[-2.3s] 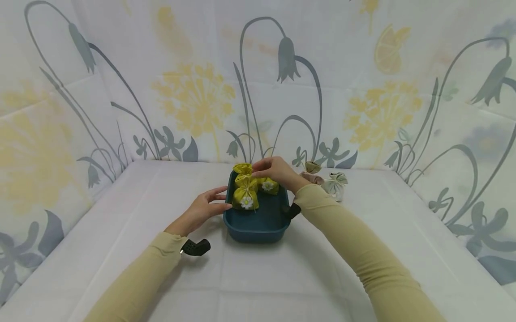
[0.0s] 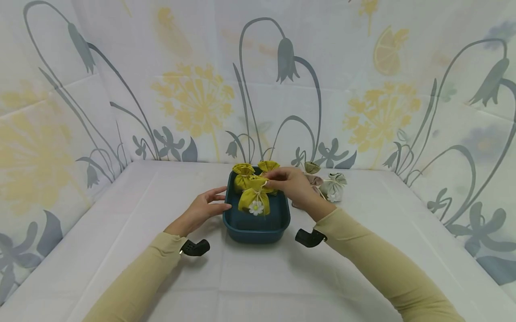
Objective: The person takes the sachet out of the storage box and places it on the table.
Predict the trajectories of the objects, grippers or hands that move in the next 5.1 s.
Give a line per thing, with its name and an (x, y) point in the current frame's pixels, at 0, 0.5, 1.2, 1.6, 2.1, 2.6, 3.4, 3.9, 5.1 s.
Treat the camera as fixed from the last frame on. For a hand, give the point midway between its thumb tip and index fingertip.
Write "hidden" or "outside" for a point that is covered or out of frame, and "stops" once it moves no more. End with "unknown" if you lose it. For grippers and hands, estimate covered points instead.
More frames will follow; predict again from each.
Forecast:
yellow sachet with white flower: (255, 199) (267, 198) (296, 205) (315, 207) (330, 205) (335, 203) stops
right hand: (267, 181) (283, 181) (313, 187) (331, 190) (347, 189) (351, 187) (348, 186) (352, 183) (321, 177)

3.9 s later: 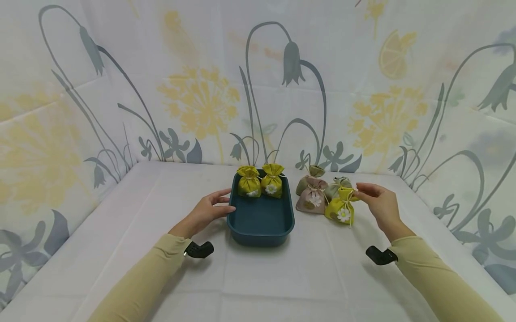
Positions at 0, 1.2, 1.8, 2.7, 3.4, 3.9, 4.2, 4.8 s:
right hand: (357, 187) (326, 180) (306, 172) (282, 164) (268, 159) (260, 162) (253, 167) (251, 172)

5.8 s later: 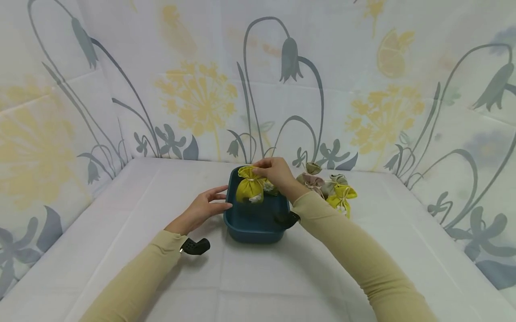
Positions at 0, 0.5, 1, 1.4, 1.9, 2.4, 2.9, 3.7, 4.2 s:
yellow sachet with white flower: (250, 187) (258, 192) (274, 196) (298, 197) (313, 202) (318, 206) (314, 209) (307, 212) (307, 212)
right hand: (255, 169) (265, 172) (285, 173) (308, 174) (324, 182) (328, 187) (323, 192) (330, 183) (319, 180)

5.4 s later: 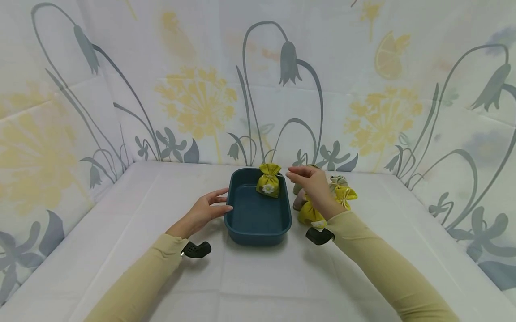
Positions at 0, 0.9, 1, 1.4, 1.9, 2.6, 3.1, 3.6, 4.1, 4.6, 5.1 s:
yellow sachet with white flower: (268, 182) (268, 182) (268, 182) (268, 182) (267, 183) (266, 188) (268, 189) (271, 192) (279, 199) (293, 211) (313, 216)
right hand: (289, 172) (274, 165) (274, 164) (278, 161) (273, 167) (270, 171) (273, 172) (278, 173) (288, 179) (304, 190) (324, 194)

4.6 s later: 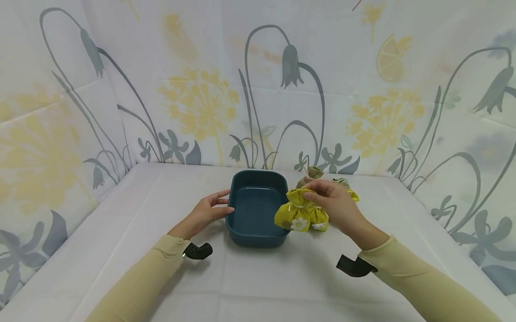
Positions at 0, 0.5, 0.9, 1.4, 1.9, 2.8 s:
yellow sachet with white flower: (294, 213) (314, 218) (331, 223) (339, 224) (343, 223) (343, 225)
right hand: (305, 192) (325, 196) (342, 201) (354, 205) (352, 203) (354, 198)

